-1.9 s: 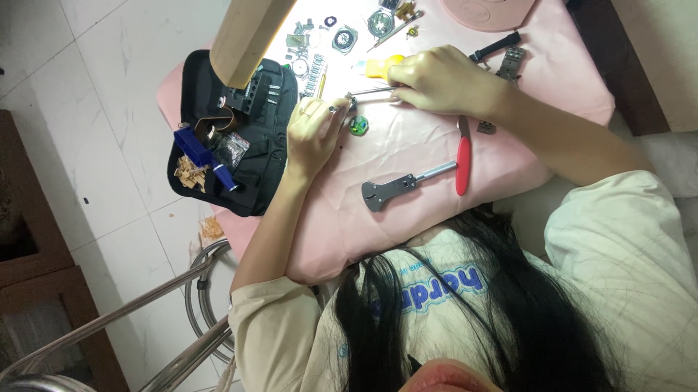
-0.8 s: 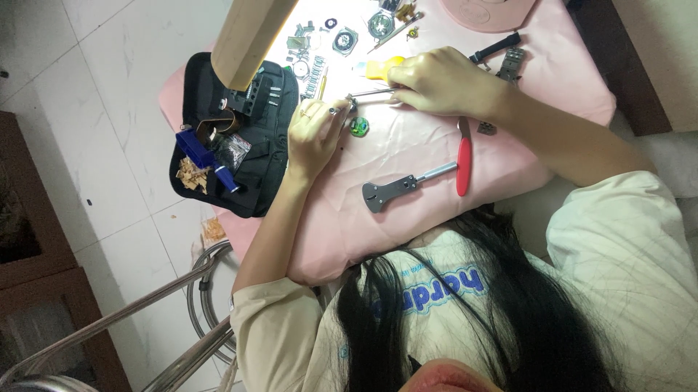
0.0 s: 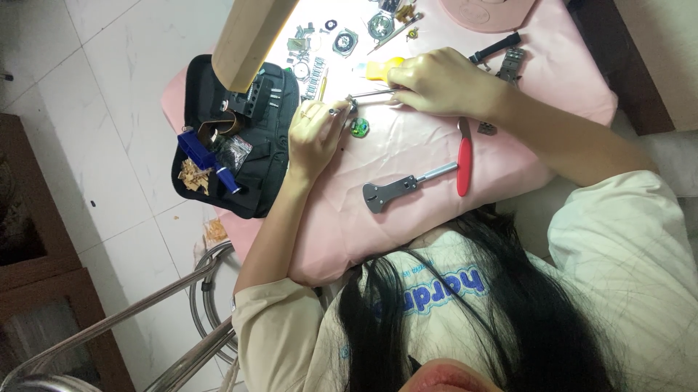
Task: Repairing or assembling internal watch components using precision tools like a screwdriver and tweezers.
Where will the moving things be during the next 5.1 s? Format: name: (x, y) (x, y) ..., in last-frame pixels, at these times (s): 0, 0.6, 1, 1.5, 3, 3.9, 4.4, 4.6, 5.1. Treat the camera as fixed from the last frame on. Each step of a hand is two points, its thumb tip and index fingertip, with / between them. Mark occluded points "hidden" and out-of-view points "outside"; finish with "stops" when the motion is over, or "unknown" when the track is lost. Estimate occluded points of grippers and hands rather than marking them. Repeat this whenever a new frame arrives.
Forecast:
metal tweezers: (380, 93) (379, 93) (378, 90) (363, 88) (363, 89) (371, 91) stops
right hand: (396, 94)/(405, 87) (396, 95)/(406, 87) (392, 83)/(407, 82) (375, 84)/(385, 77) (373, 85)/(383, 79) (382, 80)/(384, 78) (384, 90)/(398, 85) (385, 102)/(399, 89) (382, 105)/(403, 90)

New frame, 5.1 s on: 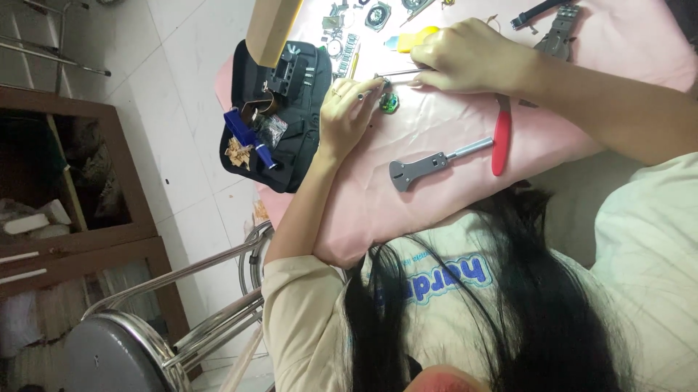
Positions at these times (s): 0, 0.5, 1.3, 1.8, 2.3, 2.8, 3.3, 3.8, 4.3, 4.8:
metal tweezers: (406, 72) (409, 74) (482, 50) (471, 48) (471, 49) (471, 49) (469, 51) (470, 52) stops
small metal watch part: (387, 86) (387, 85) (385, 79) (373, 79) (376, 87) hidden hidden hidden (373, 72) (366, 72)
left hand: (378, 90)/(380, 82) (376, 90)/(381, 81) (372, 88)/(382, 82) (373, 88)/(371, 93) (375, 92)/(372, 82) (374, 90)/(371, 82) (369, 87)/(370, 87) (371, 87)/(372, 80) (370, 86)/(367, 75) (357, 78)/(360, 70)
right hand: (415, 82)/(437, 66) (414, 85)/(433, 67) (361, 93)/(372, 71) (375, 69)/(386, 74) (375, 76)/(393, 83) (376, 77)/(384, 82) (368, 88)/(388, 83) (388, 64)/(391, 75) (383, 63)/(391, 70) (381, 61)/(391, 70)

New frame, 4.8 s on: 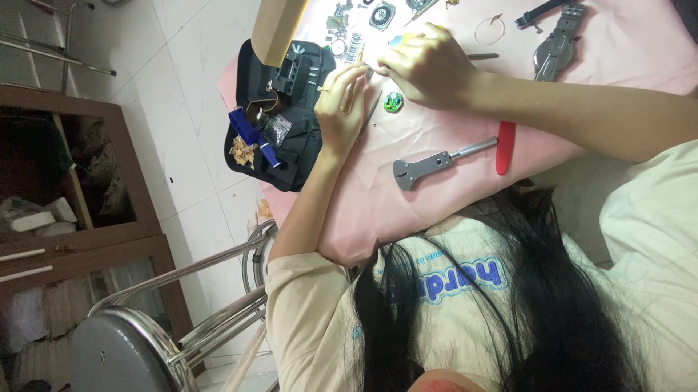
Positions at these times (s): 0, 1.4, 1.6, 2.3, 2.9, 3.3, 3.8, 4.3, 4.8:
metal tweezers: (478, 57) (469, 45) stops
left hand: (361, 78)/(364, 70) (362, 84)/(366, 65) (364, 84)/(366, 68) (375, 101)/(368, 97) (399, 109)/(388, 93) (393, 108)/(389, 92) stops
right hand: (384, 61)/(394, 70) (373, 83)/(397, 85) (375, 81)/(396, 85) (381, 78)/(393, 85) (381, 71)/(402, 77) (379, 72)/(406, 72) (386, 71)/(407, 73) (379, 74)/(405, 74) (386, 74)/(407, 76)

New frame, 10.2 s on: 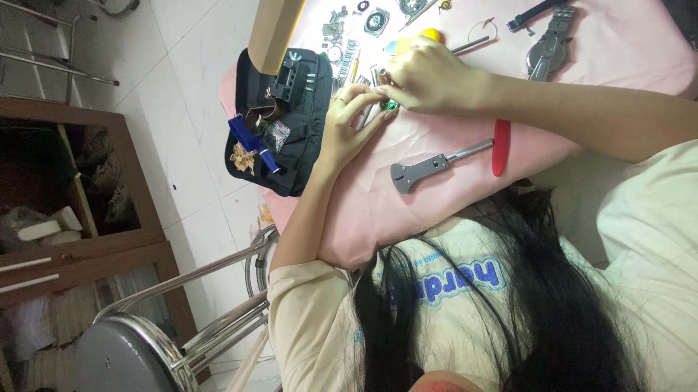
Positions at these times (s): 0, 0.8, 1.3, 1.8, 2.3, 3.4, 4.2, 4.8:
right hand: (382, 89)/(409, 84) (379, 91)/(402, 82) (379, 86)/(403, 81) (371, 92)/(401, 77) (382, 85)/(401, 77) (386, 85)/(408, 83) (388, 87)/(405, 87) (378, 85)/(394, 81)

